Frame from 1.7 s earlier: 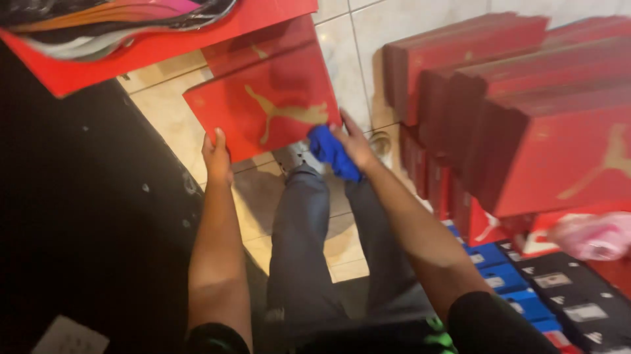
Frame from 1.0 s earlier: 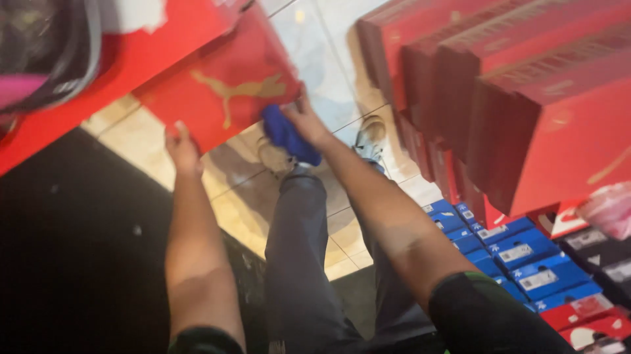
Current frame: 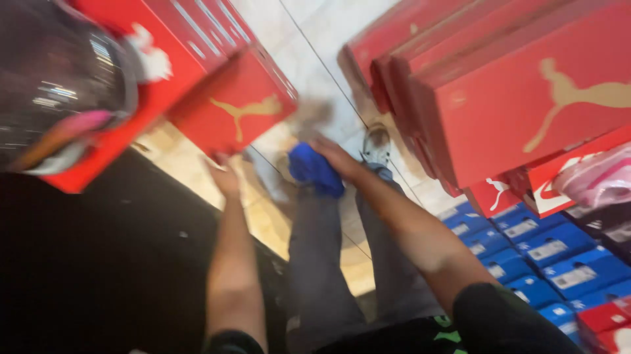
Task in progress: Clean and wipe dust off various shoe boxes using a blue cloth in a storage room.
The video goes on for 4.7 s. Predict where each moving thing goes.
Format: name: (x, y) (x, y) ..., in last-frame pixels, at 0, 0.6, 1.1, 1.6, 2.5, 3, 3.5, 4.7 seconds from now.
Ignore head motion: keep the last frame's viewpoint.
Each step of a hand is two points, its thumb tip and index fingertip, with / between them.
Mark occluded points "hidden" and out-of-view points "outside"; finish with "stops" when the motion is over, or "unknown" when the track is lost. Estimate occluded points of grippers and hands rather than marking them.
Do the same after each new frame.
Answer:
blue cloth: (314, 169) (457, 312) outside outside outside outside outside hidden
left hand: (220, 154)/(205, 156) (401, 308)/(401, 273) outside outside outside outside outside unknown
right hand: (305, 138)/(305, 133) (513, 295)/(443, 269) outside/(485, 339) outside outside outside outside unknown

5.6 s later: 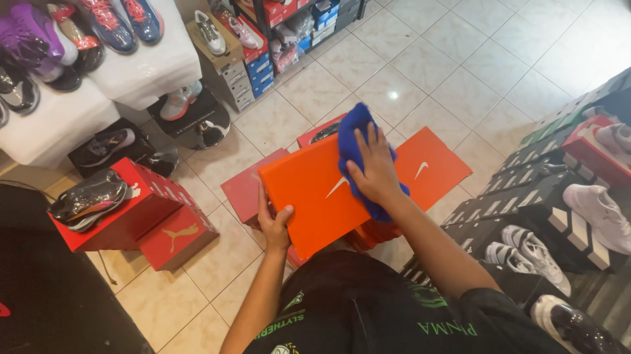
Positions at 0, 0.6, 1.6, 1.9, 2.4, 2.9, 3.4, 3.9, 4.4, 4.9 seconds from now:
blue cloth: (363, 155) (344, 165) (345, 171) (349, 174) (323, 180) (317, 181) (328, 177) (304, 184) (294, 189) (303, 191)
orange Nike shoe box: (321, 193) (330, 188) (330, 202) (329, 208) (331, 205) (340, 201) (334, 181) (320, 168) (313, 173) (307, 172)
left hand: (293, 204)/(260, 178) (301, 202)/(267, 175) (322, 224)/(298, 178) (317, 226)/(289, 181) (323, 228)/(301, 185) (321, 225)/(303, 189) (301, 200)/(264, 167) (277, 196)/(240, 170) (276, 197)/(240, 171) (264, 191)/(229, 172)
right hand: (348, 166)/(356, 131) (322, 179)/(324, 143) (327, 158)/(324, 153) (343, 167)/(336, 160) (328, 177)/(316, 167) (325, 182)/(316, 161) (315, 212)/(316, 181) (309, 218)/(303, 186) (303, 229)/(291, 198) (308, 227)/(294, 196)

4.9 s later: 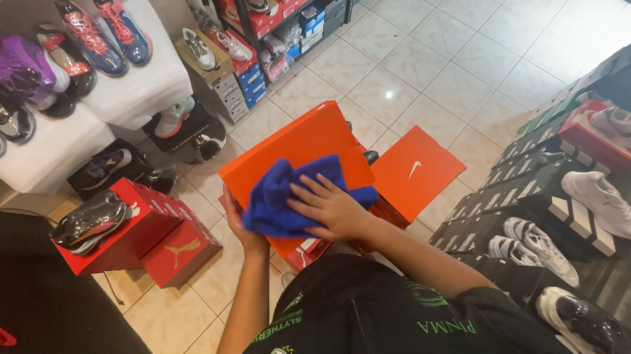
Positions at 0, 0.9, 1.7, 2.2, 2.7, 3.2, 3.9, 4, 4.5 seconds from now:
blue cloth: (296, 197) (324, 144) (330, 148) (298, 184) (279, 213) (357, 148) (366, 117) (378, 122) (329, 187)
orange Nike shoe box: (300, 177) (296, 181) (276, 193) (278, 149) (277, 153) (284, 175) (297, 181) (298, 179) (306, 185)
left hand: (257, 199)/(222, 183) (268, 207)/(234, 182) (228, 212)/(219, 190) (240, 185)/(251, 178) (243, 193)/(254, 188) (242, 211)/(237, 198) (258, 210)/(233, 184) (259, 208)/(235, 183) (270, 209)/(239, 186)
right hand: (304, 232)/(287, 202) (313, 174)/(316, 133) (323, 161)/(320, 151) (291, 227)/(296, 185) (295, 240)/(287, 206) (360, 120)/(358, 102) (387, 135)/(385, 119) (380, 150)/(379, 132) (317, 220)/(297, 198)

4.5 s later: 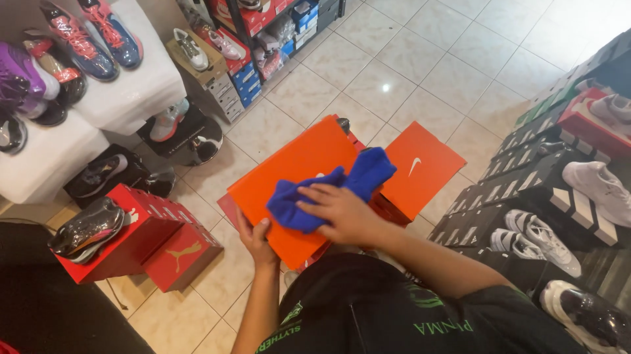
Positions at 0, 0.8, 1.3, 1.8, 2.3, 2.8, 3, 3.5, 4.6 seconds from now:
blue cloth: (327, 192) (364, 189) (359, 167) (355, 148) (314, 148) (327, 157) (320, 181) (303, 174) (317, 163)
orange Nike shoe box: (304, 190) (318, 164) (311, 183) (289, 185) (320, 204) (313, 202) (299, 204) (301, 197) (297, 197)
left hand: (268, 216)/(237, 194) (289, 207)/(244, 194) (281, 189)/(260, 167) (269, 204)/(242, 187) (305, 218)/(282, 192) (294, 217)/(272, 192) (285, 213)/(256, 188) (283, 211)/(255, 188) (279, 216)/(249, 189)
right hand: (317, 226)/(296, 205) (352, 189)/(356, 185) (349, 176)/(351, 164) (374, 162)/(356, 167) (312, 164)/(303, 137) (310, 173)/(309, 145) (300, 203)/(292, 176) (308, 195)/(296, 170) (321, 178)/(314, 152)

